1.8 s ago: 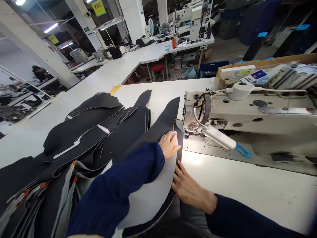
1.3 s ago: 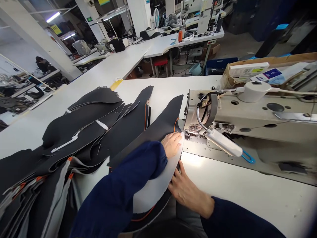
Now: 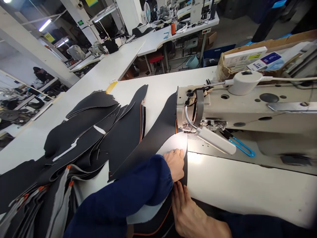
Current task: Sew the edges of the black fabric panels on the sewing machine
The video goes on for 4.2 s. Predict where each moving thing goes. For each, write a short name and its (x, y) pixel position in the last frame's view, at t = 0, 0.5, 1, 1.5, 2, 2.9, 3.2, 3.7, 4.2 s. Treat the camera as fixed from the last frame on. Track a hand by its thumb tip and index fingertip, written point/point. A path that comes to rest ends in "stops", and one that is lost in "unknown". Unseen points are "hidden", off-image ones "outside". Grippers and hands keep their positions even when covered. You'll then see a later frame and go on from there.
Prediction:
black fabric panel with orange piping: (155, 138) (151, 138) (153, 131) (155, 123) (155, 118) (152, 114) (151, 113) (149, 113) (152, 113)
gray-backed curved fabric panel: (166, 159) (168, 149) (169, 141) (169, 136) (169, 131) (169, 120) (169, 117) stops
left hand: (179, 168)/(182, 152) (181, 171)/(183, 153) (181, 161)/(182, 151) (181, 154)/(182, 148) (179, 151)/(182, 146) (181, 147)/(181, 145) (180, 144)/(183, 141) (181, 146)/(181, 144) (182, 147)/(183, 143)
right hand: (174, 212)/(170, 193) (181, 195)/(176, 186) (177, 193)/(172, 179) (176, 186)/(172, 175) (177, 176)/(173, 169) (177, 164)/(175, 162) (176, 161)/(173, 158) (180, 157)/(175, 152) (186, 152)/(181, 147)

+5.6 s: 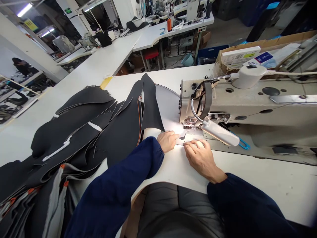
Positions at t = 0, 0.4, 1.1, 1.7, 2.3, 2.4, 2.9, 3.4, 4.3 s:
gray-backed curved fabric panel: (169, 111) (169, 111) (169, 112) (168, 109) (169, 109) (169, 109) (168, 106) (167, 104) (166, 108)
left hand: (175, 139)/(179, 137) (178, 140)/(180, 140) (177, 141)/(180, 139) (178, 139)/(181, 135) (179, 141)/(182, 137) (179, 141)/(182, 135) (182, 134)/(182, 130) (184, 134)/(183, 130) (180, 137)/(181, 136)
right hand: (186, 148)/(183, 147) (185, 148)/(185, 148) (174, 152)/(177, 141) (177, 149)/(176, 141) (187, 146)/(184, 145) (187, 146)/(184, 145) (188, 142)/(185, 141) (188, 142)/(186, 141) (192, 148)/(193, 136)

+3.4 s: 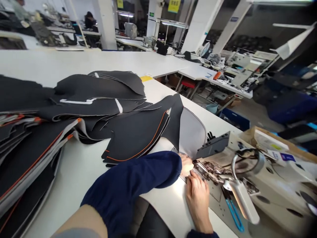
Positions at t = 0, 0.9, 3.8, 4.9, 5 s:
gray-backed curved fabric panel: hidden hidden (107, 89) (114, 101) (115, 103)
left hand: (189, 171)/(189, 167) (187, 173)/(186, 172) (112, 104)/(115, 99) (119, 113)/(118, 100) (118, 113)/(117, 100)
right hand: (190, 182)/(187, 179) (193, 191)/(197, 180) (145, 145)/(142, 139) unknown

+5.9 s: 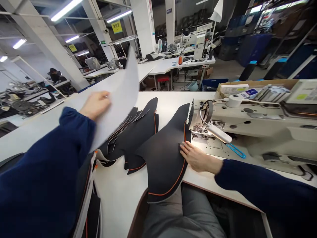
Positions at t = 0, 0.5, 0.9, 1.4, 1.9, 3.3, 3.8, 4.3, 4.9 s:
black fabric panel with orange piping: (166, 153) (165, 135) (165, 135) (166, 134) (168, 134) (164, 134) (167, 128) (169, 123) (169, 119)
gray-backed curved fabric panel: (139, 145) (163, 162) (171, 167) (174, 164) (180, 163) (178, 144) (179, 137) (181, 132) (182, 127)
right hand: (189, 163)/(181, 150) (171, 173)/(170, 164) (178, 171)/(174, 164) (179, 168)/(175, 163) (183, 169)/(179, 164) (189, 174)/(185, 171) (187, 172)/(183, 164) (185, 172)/(181, 166) (187, 162)/(181, 158)

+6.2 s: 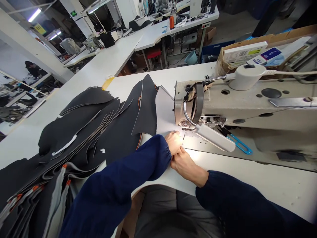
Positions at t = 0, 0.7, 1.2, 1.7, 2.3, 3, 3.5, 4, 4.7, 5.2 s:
black fabric panel with orange piping: (147, 111) (148, 110) (148, 108) (147, 109) (147, 108) (147, 106) (145, 106) (143, 104) (131, 113) (131, 135)
gray-backed curved fabric panel: (166, 115) (164, 116) (165, 112) (164, 113) (165, 111) (164, 107) (164, 106) (164, 105) (155, 121) (161, 146)
left hand: (179, 145)/(178, 143) (176, 148)/(177, 146) (171, 147)/(176, 141) (176, 143)/(177, 143) (173, 141)/(179, 136) (179, 136)/(180, 134) (183, 135)/(182, 136) (184, 133)/(183, 134) (156, 138)/(157, 135) (151, 183)/(154, 183)
right hand: (176, 158)/(173, 156) (175, 157)/(173, 148) (178, 150)/(178, 141) (187, 152)/(183, 150) (183, 150)/(183, 150) (184, 144)/(182, 142) (185, 144)/(181, 140) (187, 142)/(183, 141) (186, 141)/(184, 140) (184, 147)/(181, 141)

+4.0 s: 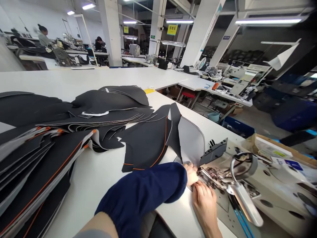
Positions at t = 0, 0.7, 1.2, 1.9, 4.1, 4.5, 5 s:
black fabric panel with orange piping: (174, 129) (170, 132) (160, 148) (153, 158) hidden hidden hidden
gray-backed curved fabric panel: (191, 142) (185, 152) (179, 176) (152, 200) hidden hidden hidden
black fabric panel with orange piping: hidden hidden hidden hidden (161, 161) (174, 148) (169, 153)
gray-backed curved fabric panel: hidden hidden hidden hidden (140, 123) (150, 193) (144, 201)
left hand: (194, 178)/(191, 177) (179, 166)/(178, 164) (165, 205)/(165, 207) (172, 193)/(167, 188) (137, 112)/(145, 105) (175, 174)/(178, 167) (175, 185)/(181, 182)
right hand: (196, 189)/(193, 184) (196, 187)/(193, 185) (196, 191)/(191, 183) (157, 217)/(163, 200) (164, 194)/(156, 177) (158, 218)/(150, 213) (158, 210)/(155, 201)

